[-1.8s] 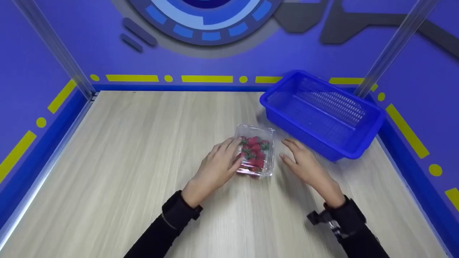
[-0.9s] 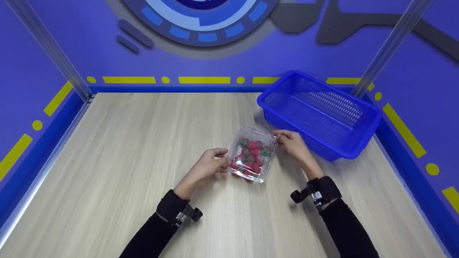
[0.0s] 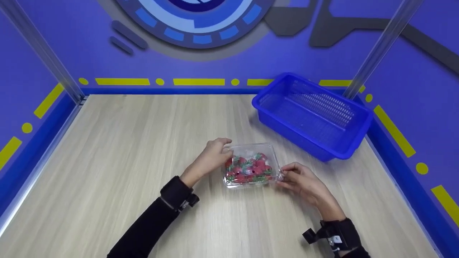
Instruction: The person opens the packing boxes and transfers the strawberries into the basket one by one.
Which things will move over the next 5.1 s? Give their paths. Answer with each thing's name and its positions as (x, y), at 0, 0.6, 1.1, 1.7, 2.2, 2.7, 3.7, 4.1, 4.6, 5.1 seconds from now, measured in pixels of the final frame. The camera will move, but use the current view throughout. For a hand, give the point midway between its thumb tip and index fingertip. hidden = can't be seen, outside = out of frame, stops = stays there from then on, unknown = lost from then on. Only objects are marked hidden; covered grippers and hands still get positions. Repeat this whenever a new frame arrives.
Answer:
clear plastic clamshell box: (250, 166) (250, 166) (250, 165) (250, 165) (250, 164) (250, 164) (241, 159) stops
left hand: (235, 149) (246, 176) (246, 174) (247, 176) (246, 169) (242, 152) (212, 136) (210, 146) (222, 156) (223, 158)
right hand: (285, 175) (282, 177) (281, 177) (280, 176) (279, 176) (280, 174) (279, 172) (294, 172) (365, 142) unknown

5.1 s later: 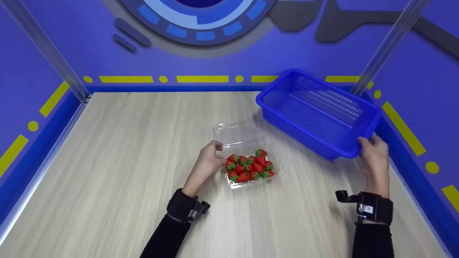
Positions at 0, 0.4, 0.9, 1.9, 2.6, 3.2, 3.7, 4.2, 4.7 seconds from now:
red strawberry: hidden hidden hidden hidden hidden (269, 153) (286, 145) (295, 114) (311, 117)
left hand: (226, 156) (225, 151) (236, 152) (263, 166) (261, 166) (274, 157) (293, 149) (302, 121) (316, 123)

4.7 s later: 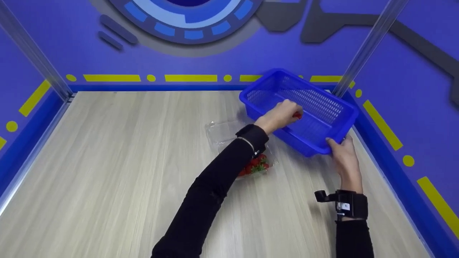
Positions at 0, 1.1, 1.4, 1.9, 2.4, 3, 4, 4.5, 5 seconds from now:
red strawberry: (297, 115) (312, 136) (316, 142) stops
red strawberry: (230, 170) (230, 170) (230, 170) (230, 170) (230, 170) (230, 170) (230, 170) (225, 160) (228, 155)
left hand: (302, 121) (299, 120) (282, 130) (242, 162) (236, 162) (231, 162) (229, 163) (229, 161) (232, 157)

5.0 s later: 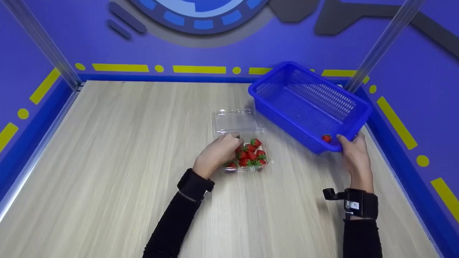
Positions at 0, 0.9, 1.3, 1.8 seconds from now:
red strawberry: (239, 150) (254, 136) (264, 127) (296, 109)
left hand: (239, 151) (248, 145) (261, 132) (291, 114)

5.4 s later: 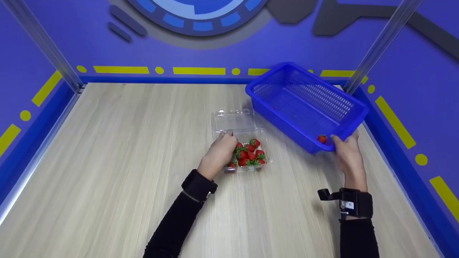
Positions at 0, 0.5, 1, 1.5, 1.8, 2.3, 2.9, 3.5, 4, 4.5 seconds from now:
red strawberry: hidden hidden hidden hidden hidden (238, 142) (244, 139) (252, 132) (291, 123) (300, 120)
left hand: (234, 150) (234, 150) (235, 150) (234, 151) (235, 151) (243, 145) (249, 142) (259, 136) (294, 126) (308, 123)

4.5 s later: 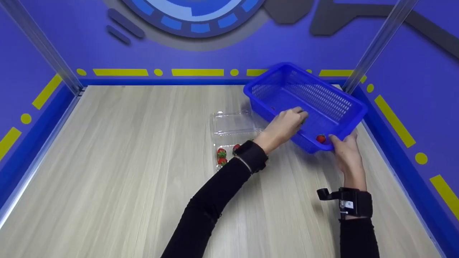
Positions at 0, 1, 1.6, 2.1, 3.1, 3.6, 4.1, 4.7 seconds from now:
red strawberry: (297, 120) (316, 112) stops
left hand: (306, 123) (307, 120) (280, 123) (250, 137) (229, 158) (234, 157) stops

